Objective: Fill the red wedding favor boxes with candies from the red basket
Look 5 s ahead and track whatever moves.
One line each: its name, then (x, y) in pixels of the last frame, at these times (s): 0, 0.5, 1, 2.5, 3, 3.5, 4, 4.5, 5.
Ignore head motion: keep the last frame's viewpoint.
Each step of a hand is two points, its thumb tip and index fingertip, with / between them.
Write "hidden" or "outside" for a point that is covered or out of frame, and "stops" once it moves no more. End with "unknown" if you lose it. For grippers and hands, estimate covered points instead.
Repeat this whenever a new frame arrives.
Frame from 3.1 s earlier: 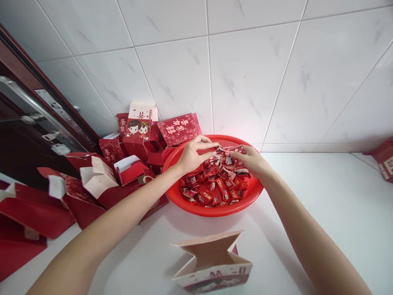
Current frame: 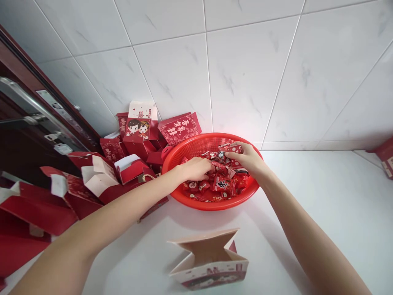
left hand: (207, 178)/(210, 177) (202, 171)/(212, 173) (212, 163)/(212, 163) (206, 176)/(212, 179) (210, 180)/(212, 179) unknown
right hand: (226, 153)/(225, 151) (225, 154)/(225, 151) (225, 152)/(226, 149) (226, 153)/(226, 149) (226, 152)/(226, 149) (226, 152)/(226, 149) (226, 152)/(227, 149) (227, 150)/(227, 147) (230, 148)/(232, 143)

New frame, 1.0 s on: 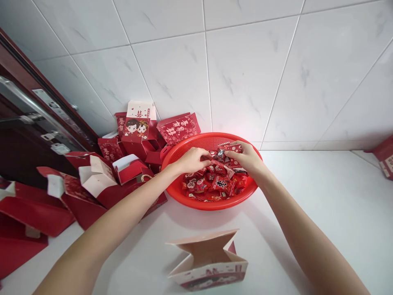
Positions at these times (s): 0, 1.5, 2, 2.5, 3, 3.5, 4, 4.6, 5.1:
left hand: (211, 163)/(212, 163) (205, 176)/(211, 179) (209, 180)/(212, 179) unknown
right hand: (225, 152)/(225, 149) (226, 152)/(226, 149) (226, 152)/(226, 149) (225, 152)/(226, 149) (225, 152)/(226, 149) (226, 150)/(226, 147) (229, 148)/(232, 143) (226, 153)/(226, 149) (226, 152)/(227, 147)

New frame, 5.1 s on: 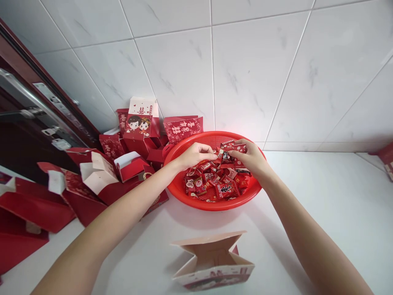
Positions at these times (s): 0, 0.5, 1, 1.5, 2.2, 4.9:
cartoon couple favor box: (214, 263) (214, 263) (214, 263) (214, 263) (214, 263) (226, 278)
handful of red wrapped candies: (232, 150) (234, 148) (243, 144) (243, 143) (224, 148) (227, 248)
left hand: (221, 158)/(212, 161) (219, 164)/(210, 167) (237, 186)/(237, 185) (213, 186)/(211, 181) (214, 157)/(211, 159) (208, 283)/(190, 267)
right hand: (229, 151)/(230, 146) (230, 150)/(233, 144) (238, 144)/(241, 139) (238, 144)/(240, 139) (219, 152)/(222, 142) (228, 256)/(210, 247)

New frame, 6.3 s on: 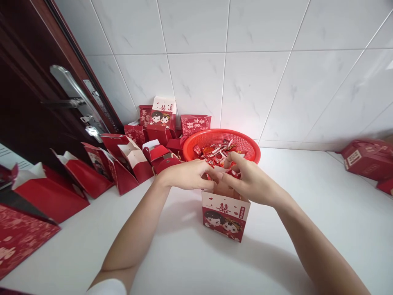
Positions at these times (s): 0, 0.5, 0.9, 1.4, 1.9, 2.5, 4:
cartoon couple favor box: (225, 211) (225, 210) (226, 208) (223, 203) (226, 205) (232, 202) (239, 210)
handful of red wrapped candies: (232, 174) (223, 179) (225, 186) hidden hidden hidden hidden
left hand: (211, 187)/(213, 192) (211, 187)/(207, 188) (210, 185)/(215, 192) (212, 183)/(213, 190) (224, 179)/(224, 183) (219, 178)/(230, 178) (230, 182)/(225, 188)
right hand: (218, 173)/(229, 173) (221, 178)/(224, 182) (224, 189)/(217, 194) (239, 170)/(236, 173) (244, 189)/(245, 189) (249, 180)/(247, 172) (256, 184)/(250, 188)

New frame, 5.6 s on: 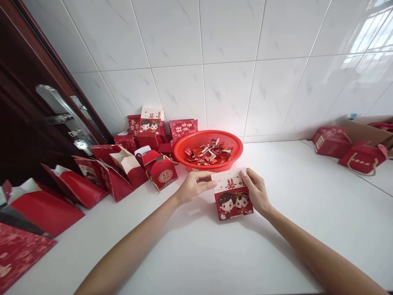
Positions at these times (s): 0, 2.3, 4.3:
cartoon couple favor box: (232, 195) (324, 165) (324, 165)
red floral favor box with gold characters: (21, 249) (21, 249) (184, 184)
left hand: (220, 183)/(218, 184) (219, 198)/(224, 199) (186, 160)/(180, 168)
right hand: (242, 171)/(248, 184) outside (194, 184)/(195, 166)

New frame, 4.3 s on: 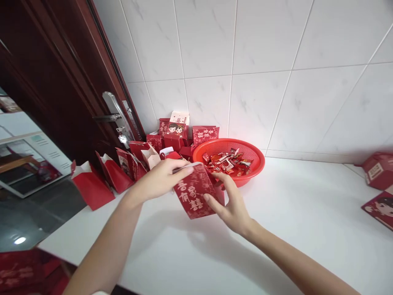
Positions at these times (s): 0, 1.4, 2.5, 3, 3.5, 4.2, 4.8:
red floral favor box with gold characters: (198, 192) (225, 198) (221, 203) stops
left hand: (203, 168)/(197, 175) (207, 187)/(229, 179) (223, 159)/(228, 158) (235, 157)/(232, 155) (233, 160)/(231, 158) (226, 157)/(228, 155) (228, 155)/(226, 153)
right hand: (208, 193)/(211, 176) (240, 197)/(241, 197) unknown

